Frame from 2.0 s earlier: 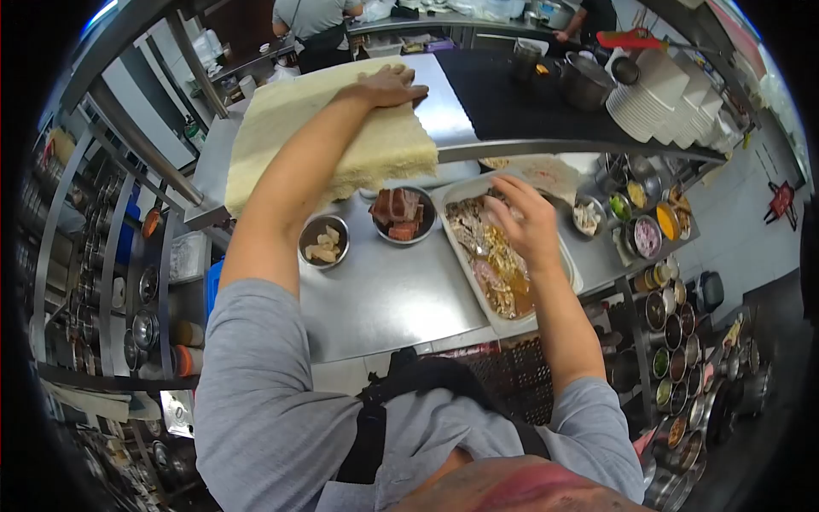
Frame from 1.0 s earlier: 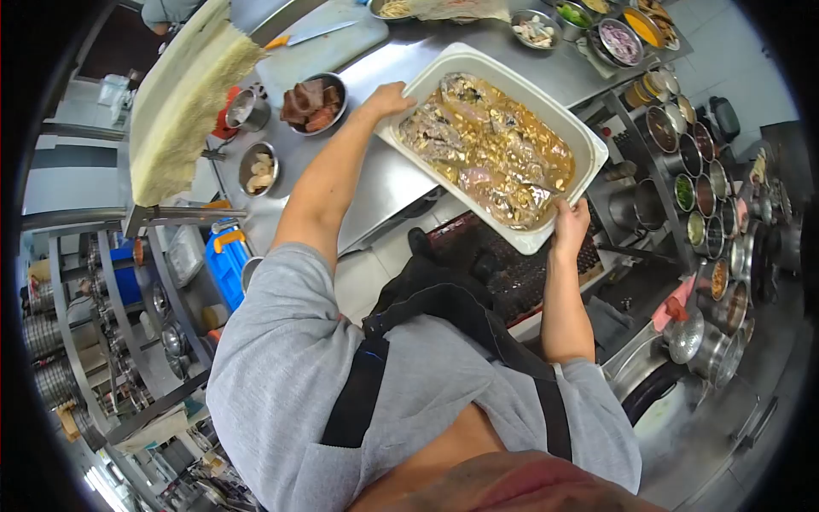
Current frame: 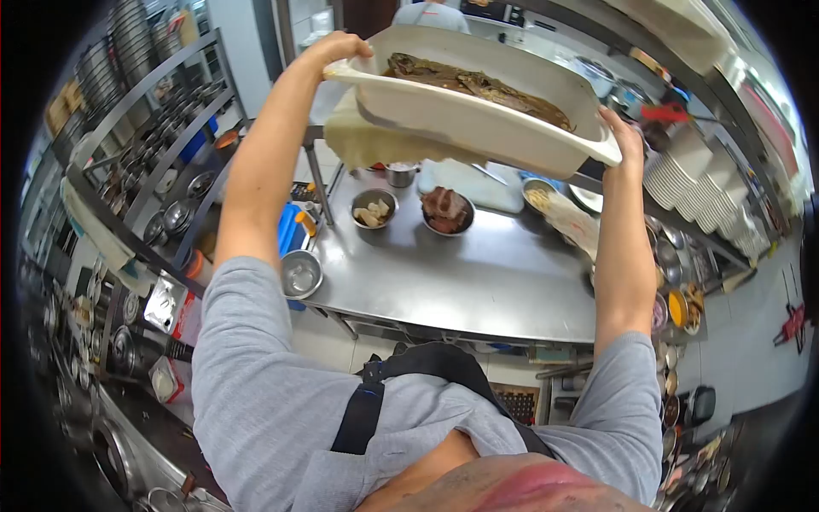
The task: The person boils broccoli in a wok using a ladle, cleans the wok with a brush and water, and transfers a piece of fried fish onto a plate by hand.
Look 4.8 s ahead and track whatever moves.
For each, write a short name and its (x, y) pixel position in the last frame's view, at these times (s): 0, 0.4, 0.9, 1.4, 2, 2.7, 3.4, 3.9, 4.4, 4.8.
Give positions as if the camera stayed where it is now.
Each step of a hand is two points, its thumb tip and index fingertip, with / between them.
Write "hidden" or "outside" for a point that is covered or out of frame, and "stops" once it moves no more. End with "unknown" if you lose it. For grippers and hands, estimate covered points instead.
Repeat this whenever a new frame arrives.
white plastic tub of fish in sauce: (471, 100) (428, 88) (449, 94) hidden hidden hidden hidden hidden hidden hidden
left hand: (371, 54)/(368, 57) (347, 62)/(337, 63) (502, 369)/(510, 357) (514, 391)/(513, 390) (553, 407)/(553, 406) (609, 508)/(615, 503) outside outside outside outside
right hand: (602, 109)/(598, 112) (536, 92)/(534, 102) (523, 479)/(526, 482) (518, 495)/(510, 498) outside outside outside outside outside outside

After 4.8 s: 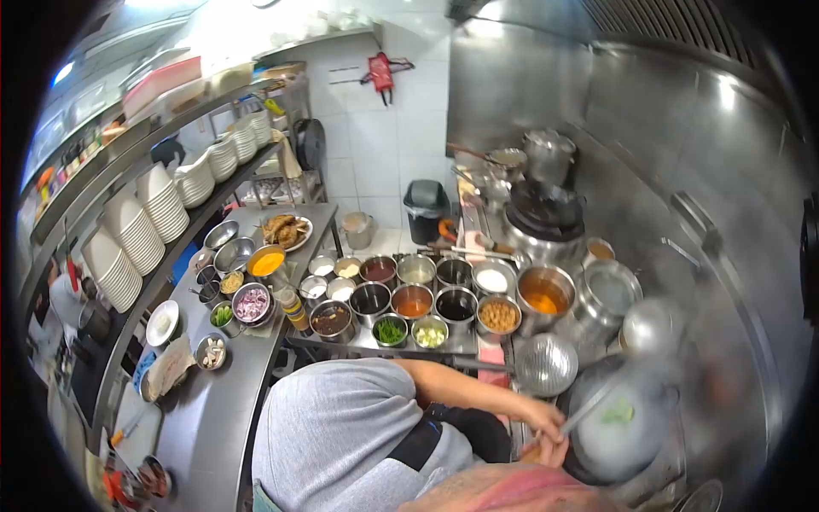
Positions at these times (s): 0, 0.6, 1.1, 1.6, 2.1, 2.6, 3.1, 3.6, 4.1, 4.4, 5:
long steel ladle with wooden grip: (601, 390) (594, 285) (660, 292) (718, 299) (672, 316) (611, 314) (574, 333) (559, 332) (554, 327) (548, 321) (586, 422)
bamboo wok brush: outside outside outside outside outside outside outside (531, 464) (543, 490) outside (537, 509)
left hand: (554, 436)/(557, 430) (575, 306)/(571, 307) (607, 292)/(608, 292) (707, 302)/(706, 300) (657, 324)/(654, 324) (578, 323)/(575, 325) (539, 335)/(536, 335) (516, 336)/(515, 336) (516, 331)/(515, 331) (517, 333)/(515, 333) (524, 422)/(542, 417)
right hand: (550, 438)/(552, 430) outside outside outside outside outside outside (519, 492)/(536, 481) (527, 508)/(531, 508) outside (520, 471)/(548, 467)

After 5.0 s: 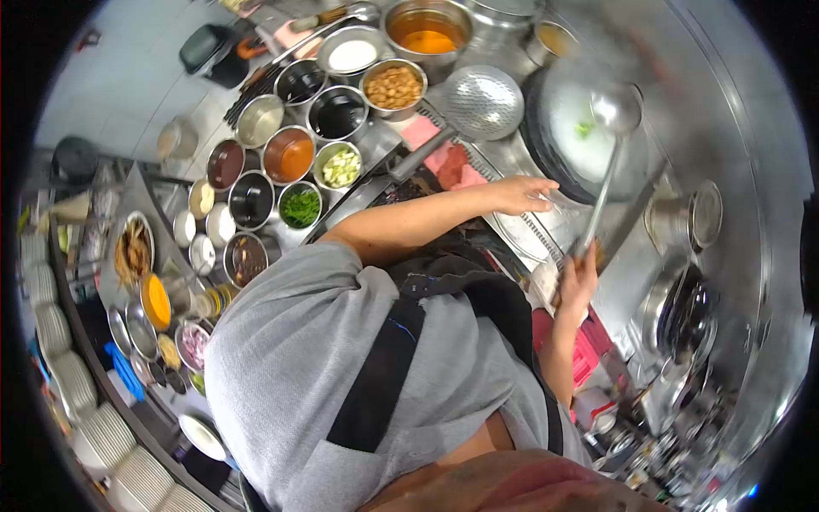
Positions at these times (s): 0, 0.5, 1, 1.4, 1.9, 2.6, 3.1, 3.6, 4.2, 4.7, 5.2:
long steel ladle with wooden grip: (607, 179) (626, 124) outside outside (375, 74) (380, 72) (375, 75) (375, 68) (381, 73) (382, 67) (379, 75)
left hand: (542, 210)/(551, 188) (423, 227)/(422, 215) (343, 128)/(349, 111) (326, 62)/(327, 68) stops
right hand: (569, 259)/(590, 239) (603, 192)/(620, 173) (514, 24)/(517, 14) (485, 49)/(485, 23) (400, 140)/(406, 106) (413, 134)/(412, 98) (405, 140)/(408, 105) (408, 133)/(409, 99) (409, 138)/(412, 105) (413, 132)/(415, 97) (409, 128)/(408, 94)

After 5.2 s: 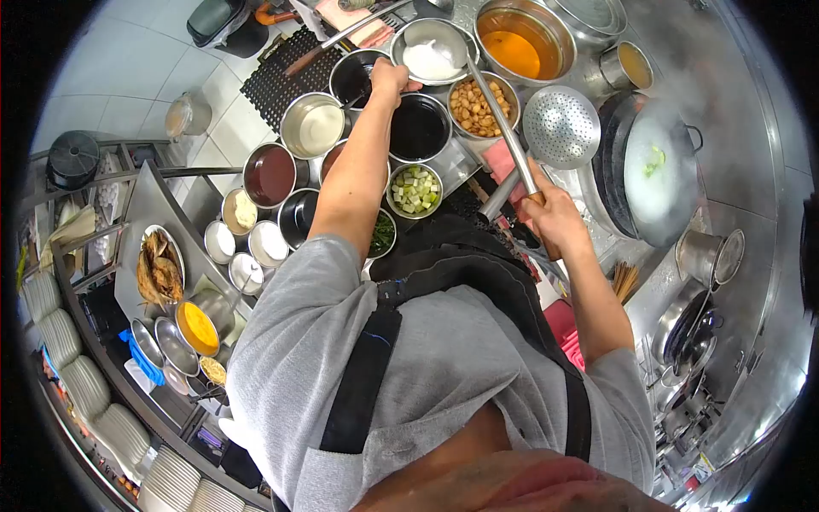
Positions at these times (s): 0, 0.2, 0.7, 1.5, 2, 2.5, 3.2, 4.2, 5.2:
long steel ladle with wooden grip: (499, 120) (507, 115) (517, 117) (675, 246) (678, 223) (672, 298) (690, 239) (669, 258) (677, 285)
small dark red cloth: (526, 197) (526, 197) (526, 197) (526, 197) (526, 197) (526, 197) (526, 197) (528, 193) (563, 237)
left hand: (403, 70)/(399, 67) (405, 70)/(400, 67) (407, 67)/(404, 66) (527, 124)/(524, 113) (516, 222)/(515, 212) (534, 229)/(532, 221) (469, 264)/(466, 255) (531, 199)/(520, 179) (580, 237)/(576, 231)
right hand: (532, 200)/(533, 155) (541, 215)/(543, 172) (552, 225)/(559, 189) (646, 291)/(656, 279) (658, 268)/(667, 253) (652, 357)/(665, 343) (667, 278)/(678, 265) (651, 317)/(662, 300) (658, 343)/(670, 327)

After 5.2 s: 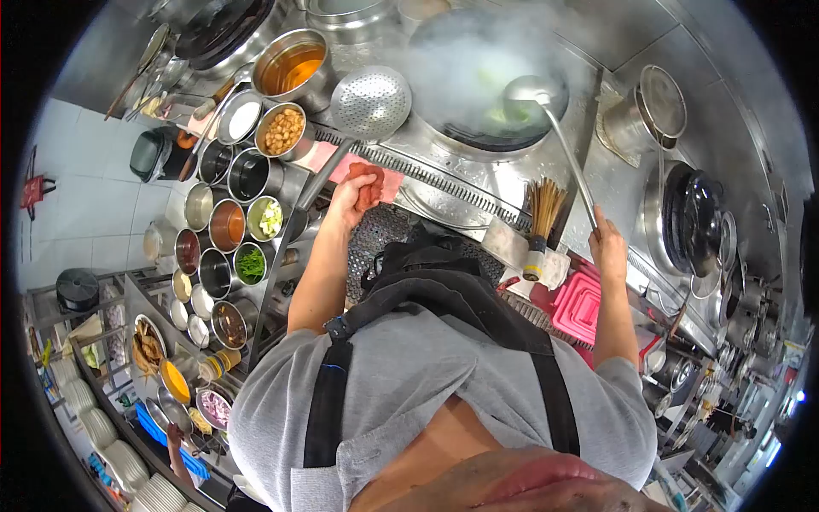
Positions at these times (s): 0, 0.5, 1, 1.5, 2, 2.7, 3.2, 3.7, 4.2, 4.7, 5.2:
long steel ladle with wooden grip: (567, 151) (570, 185) (559, 151) (557, 170) (545, 200) (534, 185) (481, 106) (578, 125) (425, 76) (194, 211) (196, 218)
black wok: (489, 79) (497, 79) (490, 71) (482, 75) (479, 71) (431, 98) (395, 81) (454, 50) (472, 74) (464, 70) (464, 70)
small dark red cloth: (366, 184) (442, 139) (446, 140) (439, 139) (420, 155) (390, 181) (394, 171) (441, 147) (464, 124) (350, 226) (340, 222)
broccoli florets: hidden hidden hidden hidden hidden (449, 102) (400, 100) (366, 111) stops
left hand: (372, 172)/(377, 171) (458, 114)/(460, 122) (457, 124)/(457, 120) (457, 125)/(457, 126) (449, 125)/(448, 123) (378, 172)/(381, 166) (372, 172)/(378, 169) (428, 144)/(438, 136) (451, 114)/(456, 125) (343, 247)/(344, 242) (330, 243)/(325, 237)
right hand: (598, 236)/(596, 205) (589, 234)/(588, 204) (555, 167)/(566, 146) (562, 209)/(568, 182) (540, 278)/(555, 252) (550, 328)/(563, 290) (559, 279)/(556, 219) (602, 276)/(613, 237) (467, 191)/(476, 152) (237, 207)/(223, 192) (225, 219)/(224, 205)

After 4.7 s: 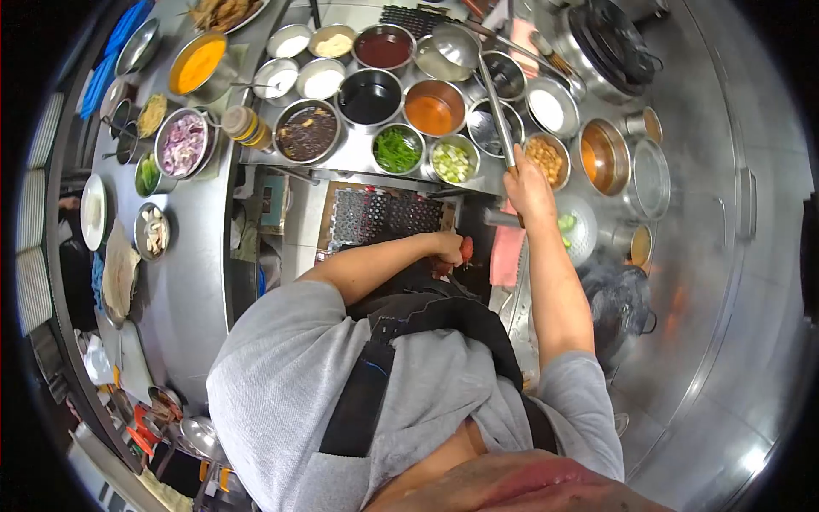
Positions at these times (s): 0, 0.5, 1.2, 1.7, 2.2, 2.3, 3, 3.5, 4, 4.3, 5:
long steel ladle with wooden grip: (493, 102) (484, 105) (612, 373) (613, 239) (475, 104) (474, 103) (584, 257) (612, 361) (580, 179) (569, 166) (585, 182)
small dark red cloth: (462, 251) (463, 239) (516, 250) (519, 259) (508, 265) stops
left hand: (457, 269)/(455, 260) (456, 254)/(453, 237) (520, 272)/(521, 253) (513, 275)/(518, 247) (376, 224)/(378, 210) (355, 223)/(357, 210) (384, 254)/(390, 238) (452, 262)/(461, 248) (434, 226)/(435, 220) (392, 214)/(392, 211) (429, 209)/(427, 202)
right hand: (511, 176)/(520, 148) (498, 162)/(502, 145) (572, 412)/(585, 401) (570, 323)/(591, 306) (486, 166)/(496, 144) (483, 164)/(492, 145) (566, 328)/(570, 298) (550, 398)/(575, 392) (558, 242)/(577, 225) (553, 227)/(567, 210) (573, 245)/(580, 228)

